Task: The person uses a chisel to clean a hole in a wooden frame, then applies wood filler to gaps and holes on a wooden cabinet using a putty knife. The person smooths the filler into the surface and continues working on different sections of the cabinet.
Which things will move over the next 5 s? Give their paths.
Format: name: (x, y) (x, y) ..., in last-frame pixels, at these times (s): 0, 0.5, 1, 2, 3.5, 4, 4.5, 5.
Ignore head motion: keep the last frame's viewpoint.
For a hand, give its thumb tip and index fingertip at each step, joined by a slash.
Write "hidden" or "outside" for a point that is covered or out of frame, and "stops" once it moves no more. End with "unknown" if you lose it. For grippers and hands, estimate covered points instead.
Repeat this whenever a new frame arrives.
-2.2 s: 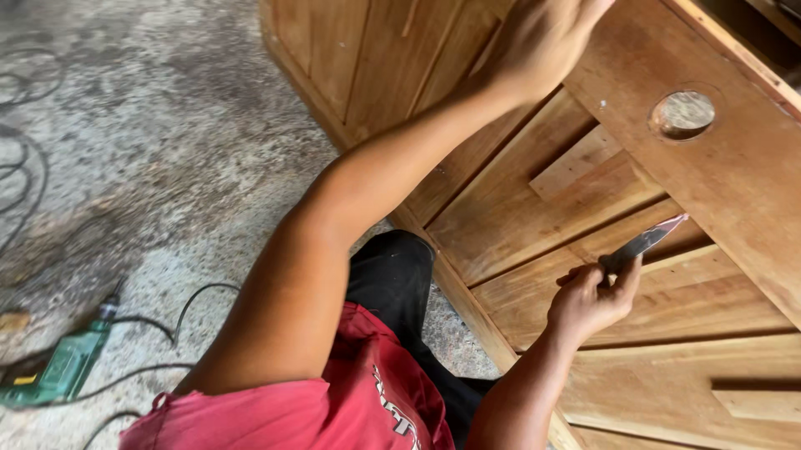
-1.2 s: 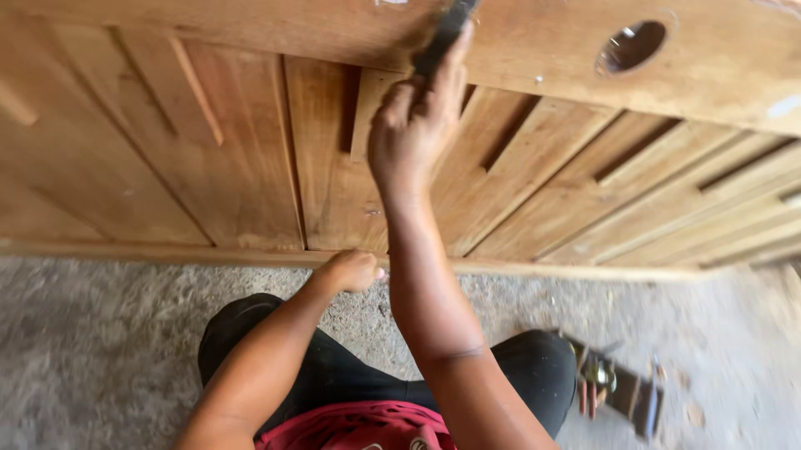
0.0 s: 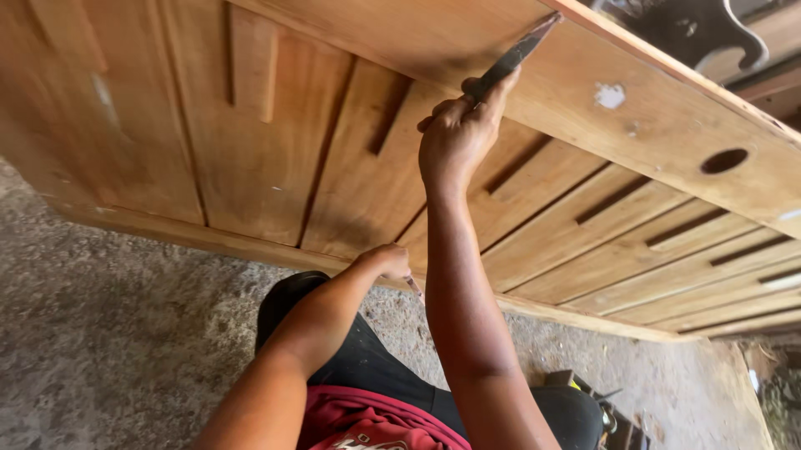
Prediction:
dark-handled putty knife: (511, 59) outside outside outside hidden outside outside outside
round wooden paddle with pink filler: (414, 288) (419, 265) (404, 261) (410, 259) (396, 252) (394, 249) (398, 247) (391, 245)
left hand: (412, 277)/(400, 274) (409, 249)/(403, 249) (391, 240)/(393, 240) (389, 240)/(400, 236) (379, 236)/(380, 237) (377, 235)/(377, 237) (381, 231)/(381, 233) (375, 230)/(374, 232)
right hand: (462, 108)/(518, 58) (395, 41)/outside outside outside unknown

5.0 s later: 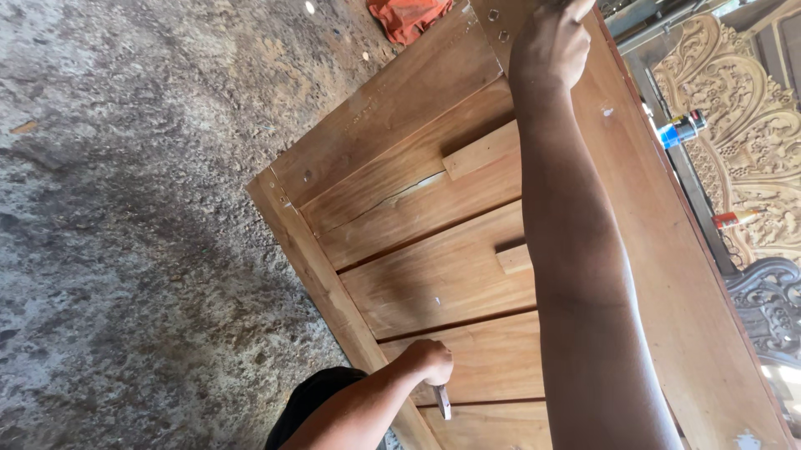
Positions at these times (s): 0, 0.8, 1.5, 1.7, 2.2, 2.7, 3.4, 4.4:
dark-handled putty knife: (603, 109) (636, 220) outside outside outside outside outside (465, 430)
round wooden paddle with pink filler: (443, 401) (401, 406) outside (405, 437) (370, 376) (388, 381) (402, 364) (425, 373)
left hand: (440, 378)/(433, 378) (401, 378)/(393, 381) (376, 417)/(378, 421) (374, 407)/(382, 407) (334, 374)/(342, 373) (351, 406)/(358, 404) (382, 388)/(370, 377) (404, 406)/(397, 405)
right hand: (546, 13)/(565, 2) (614, 278)/(660, 238) outside outside outside outside outside outside/(473, 440)

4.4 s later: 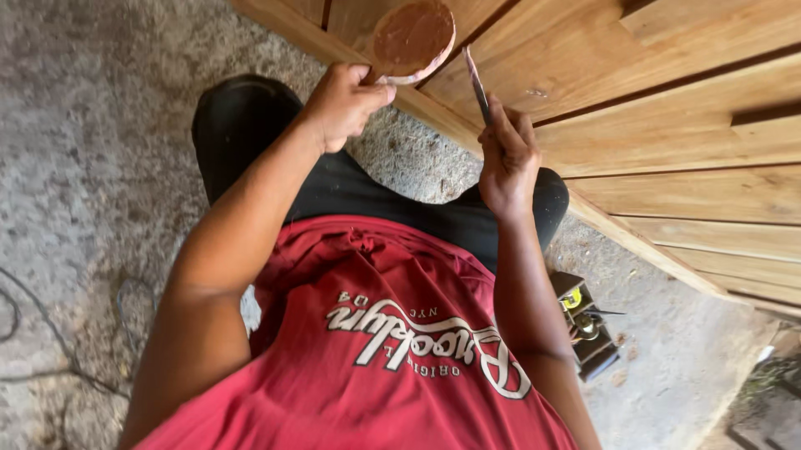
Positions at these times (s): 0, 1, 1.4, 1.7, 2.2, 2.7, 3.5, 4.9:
dark-handled putty knife: (479, 91) (523, 127) (494, 91) (478, 98) (448, 120) outside hidden outside
round wooden paddle with pink filler: (412, 40) (420, 3) (418, 23) (423, 37) (408, 33) (371, 71) (342, 63) (355, 59)
left hand: (394, 92)/(390, 94) (398, 58)/(386, 60) (379, 63)/(357, 74) (386, 77)/(359, 85) (377, 80)/(375, 75) (335, 84)/(331, 80) (306, 77)/(303, 70) (320, 68)/(320, 61)
right hand: (488, 130)/(489, 100) (518, 159)/(515, 135) (514, 123)/(513, 95) (499, 126)/(495, 95) (469, 139)/(457, 114) outside outside outside

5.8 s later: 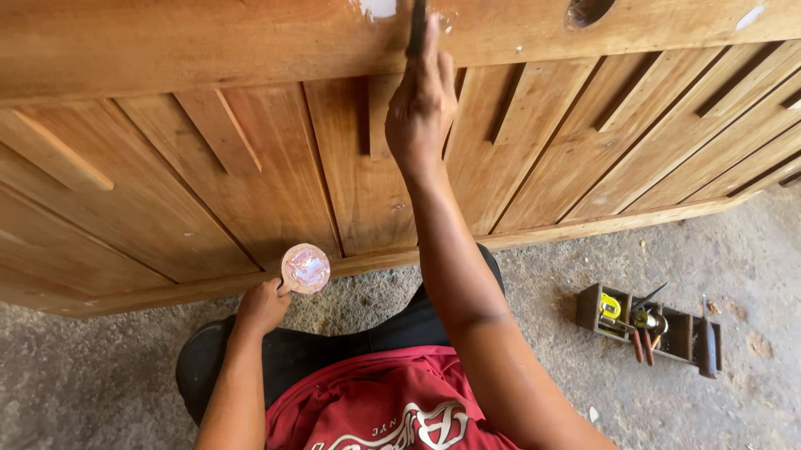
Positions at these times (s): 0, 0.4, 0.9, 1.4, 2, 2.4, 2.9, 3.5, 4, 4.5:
dark-handled putty knife: (417, 22) (461, 29) (506, 35) (460, 35) (474, 38) (489, 44) (505, 52) (507, 48) (510, 44) hidden
right hand: (445, 56)/(459, 15) (457, 68)/(465, 26) (493, 54)/(519, 16) (450, 52)/(476, 13) (467, 59)/(487, 21) (459, 62)/(476, 19) (490, 64)/(512, 23) (472, 69)/(482, 24) (511, 63)/(533, 22) (500, 62)/(519, 21)

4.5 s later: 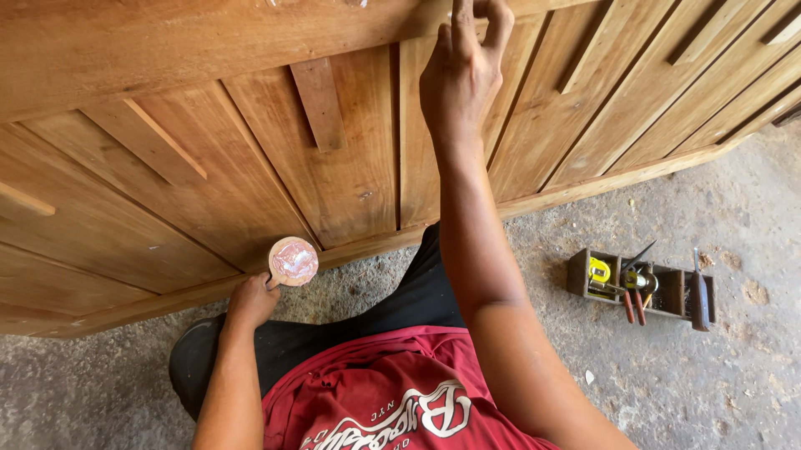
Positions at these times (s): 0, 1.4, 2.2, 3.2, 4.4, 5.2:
dark-handled putty knife: hidden outside (480, 27) outside outside outside
right hand: (453, 28)/outside (462, 27)/outside (472, 20)/outside (466, 15)/outside (456, 15)/outside (455, 15)/outside

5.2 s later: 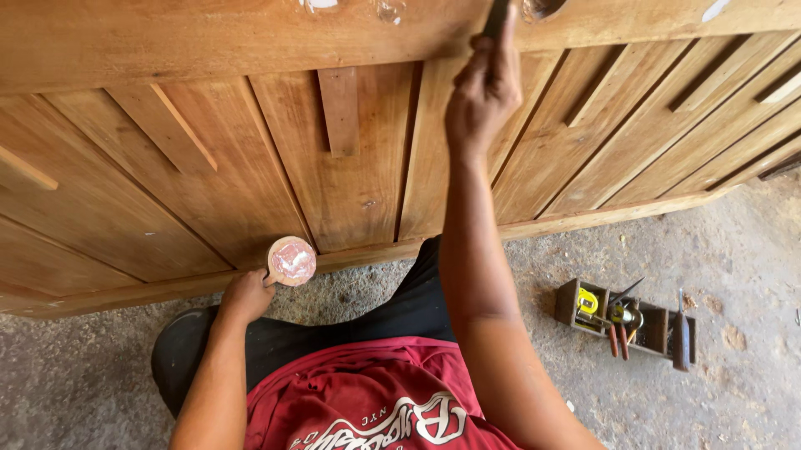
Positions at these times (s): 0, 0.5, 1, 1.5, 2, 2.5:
dark-handled putty knife: (496, 18) (465, 20) (434, 24) (458, 27) (395, 25) (437, 18)
right hand: (474, 42)/(484, 12) (465, 51)/(470, 7) (437, 59)/(448, 10) (445, 52)/(462, 9) (389, 53)/(409, 7) (448, 44)/(448, 6)

